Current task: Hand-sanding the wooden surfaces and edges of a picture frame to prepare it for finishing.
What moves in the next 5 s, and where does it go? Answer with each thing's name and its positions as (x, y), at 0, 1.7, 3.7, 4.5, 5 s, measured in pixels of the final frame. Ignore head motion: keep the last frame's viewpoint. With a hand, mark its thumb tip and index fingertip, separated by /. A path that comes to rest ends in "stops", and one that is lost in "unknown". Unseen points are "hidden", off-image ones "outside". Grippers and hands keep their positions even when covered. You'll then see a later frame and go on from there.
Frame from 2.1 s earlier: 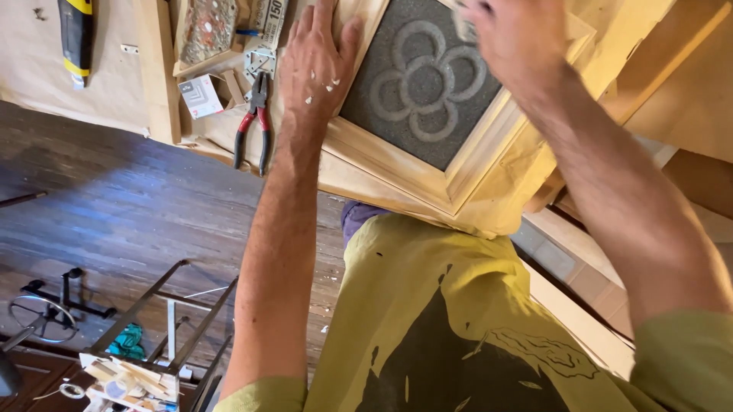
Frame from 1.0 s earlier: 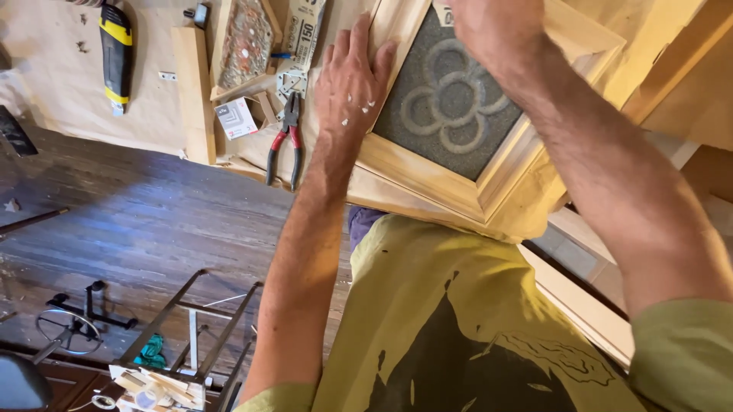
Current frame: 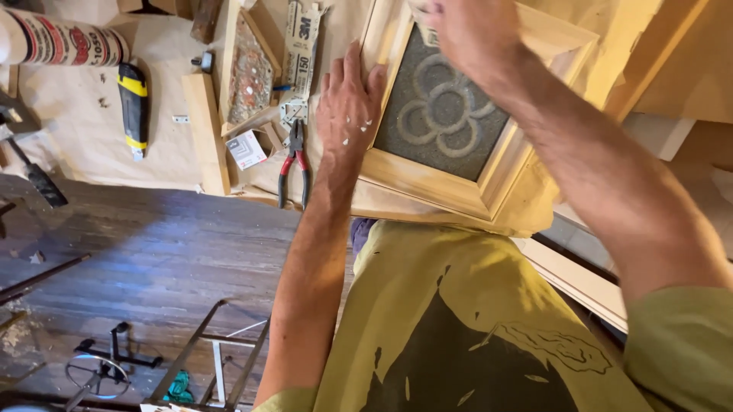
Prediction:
small folded piece of sandpaper: (426, 27) hidden hidden (562, 82) (582, 43)

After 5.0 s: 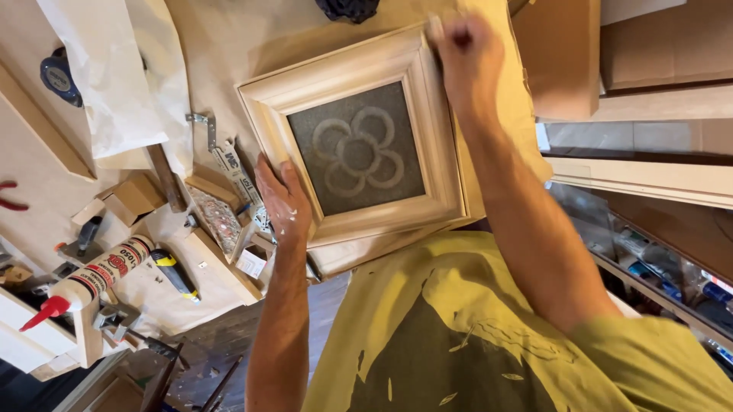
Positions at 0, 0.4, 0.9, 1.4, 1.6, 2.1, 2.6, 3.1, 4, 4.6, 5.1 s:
wooden picture frame with gray flower tile: (357, 152) (357, 152) (358, 151) (356, 146) (359, 139) (366, 160) (372, 171) stops
small folded piece of sandpaper: (434, 31) (426, 26) (441, 59) (459, 221) (464, 270) (467, 216) (447, 122) (434, 80) (440, 52) (453, 142) (452, 124)
left hand: (285, 165)/(262, 151) (285, 165)/(262, 153) (285, 164)/(264, 150) (283, 163)/(262, 148) (284, 152)/(258, 139) (295, 105)/(276, 110) (320, 208)/(288, 197) (308, 144)/(258, 130) stops
right hand: (433, 36)/(442, 45) (436, 23)/(451, 42) (446, 67)/(464, 84) unknown

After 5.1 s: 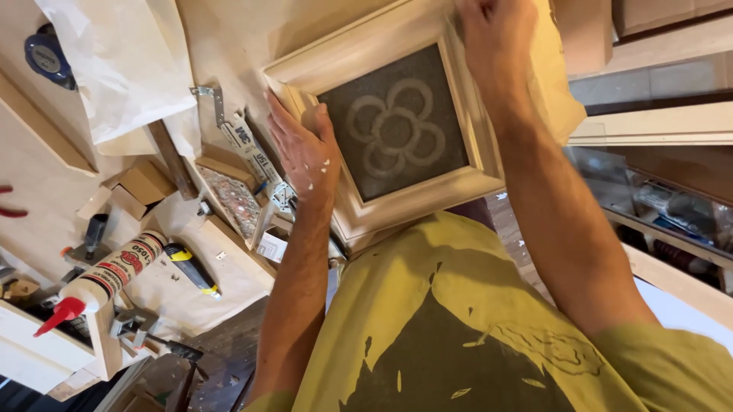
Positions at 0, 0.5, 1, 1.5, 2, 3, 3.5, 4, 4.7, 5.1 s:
small folded piece of sandpaper: (483, 60) (481, 36) (479, 11) (466, 1) (446, 11) (441, 12) (459, 3) (442, 11) (456, 1) (439, 13)
left hand: (324, 105)/(268, 93) (327, 103)/(270, 92) (334, 110)/(282, 114) (330, 114)/(294, 122) (329, 113)/(295, 121) (330, 112)/(297, 120) (333, 109)/(292, 117) (329, 110)/(290, 117) (327, 114)/(299, 121) (328, 114)/(299, 120)

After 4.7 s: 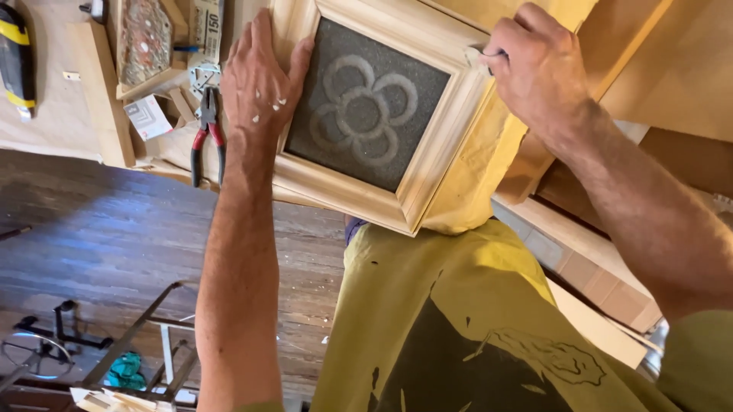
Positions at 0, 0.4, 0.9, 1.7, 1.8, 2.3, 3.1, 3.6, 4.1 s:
small folded piece of sandpaper: (476, 57) (458, 55) (481, 52) (457, 47) (453, 42) (530, 47) (496, 67) (460, 108) (421, 195)
left hand: (306, 38)/(273, 19) (307, 39)/(274, 18) (308, 41)/(273, 18) (310, 36)/(269, 10) (308, 38)/(266, 4) (306, 39)/outside (300, 38)/(263, 6) (306, 44)/(267, 6) (291, 33)/(271, 4)
right hand: (495, 40)/(501, 59) (466, 32)/(497, 59) (481, 37)/(483, 54) (456, 42)/(482, 47) (452, 41)/(482, 41) (522, 26)/(546, 2) (499, 58)/(493, 88) (474, 98)/(473, 114) (427, 180)/(435, 196)

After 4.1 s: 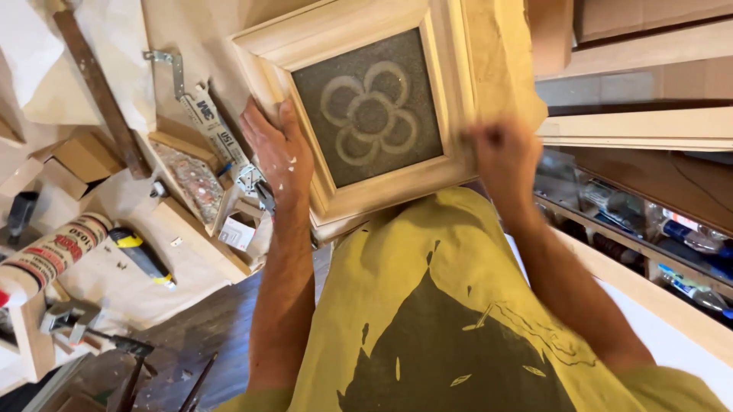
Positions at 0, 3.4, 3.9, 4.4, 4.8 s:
wooden picture frame with gray flower tile: (370, 114) (379, 79) (384, 76) (380, 80) (376, 81)
small folded piece of sandpaper: (468, 137) (473, 53) (482, 136) (498, 169) (510, 192)
left hand: (284, 102)/(257, 95) (286, 61)/(251, 51) (285, 63)/(254, 50) (281, 63)/(250, 52) (278, 66)/(244, 53)
right hand: (464, 122)/(481, 130) (471, 27)/(474, 46) (489, 111)/(491, 130) unknown

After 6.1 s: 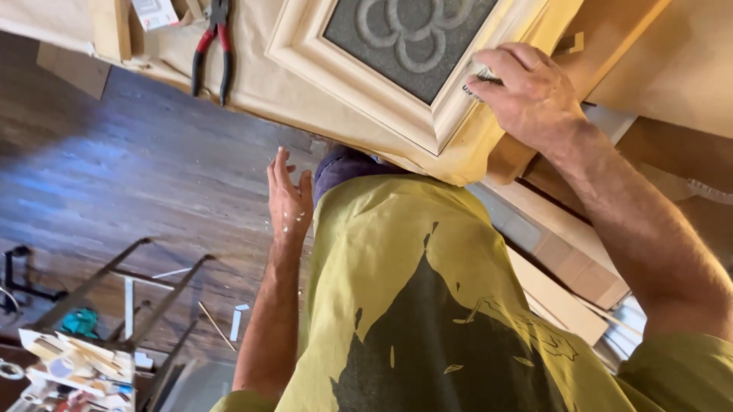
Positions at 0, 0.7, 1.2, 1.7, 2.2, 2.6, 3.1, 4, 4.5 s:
small folded piece of sandpaper: (476, 84) (474, 73) (445, 115) (456, 98) (502, 33) (504, 33) outside outside outside
left hand: (305, 173)/(281, 150) (305, 213)/(278, 198) (303, 214)/(276, 200) (301, 219)/(276, 205) (301, 219)/(275, 206) (300, 215)/(273, 202) (296, 211)/(269, 200) (115, 67)/(112, 54) outside
right hand: (477, 84)/(477, 81) (466, 113)/(467, 94) (455, 119)/(448, 116) (460, 120)/(458, 116) (512, 81)/(507, 85) (516, 64)/(498, 57) (521, 62)/(498, 63) outside outside

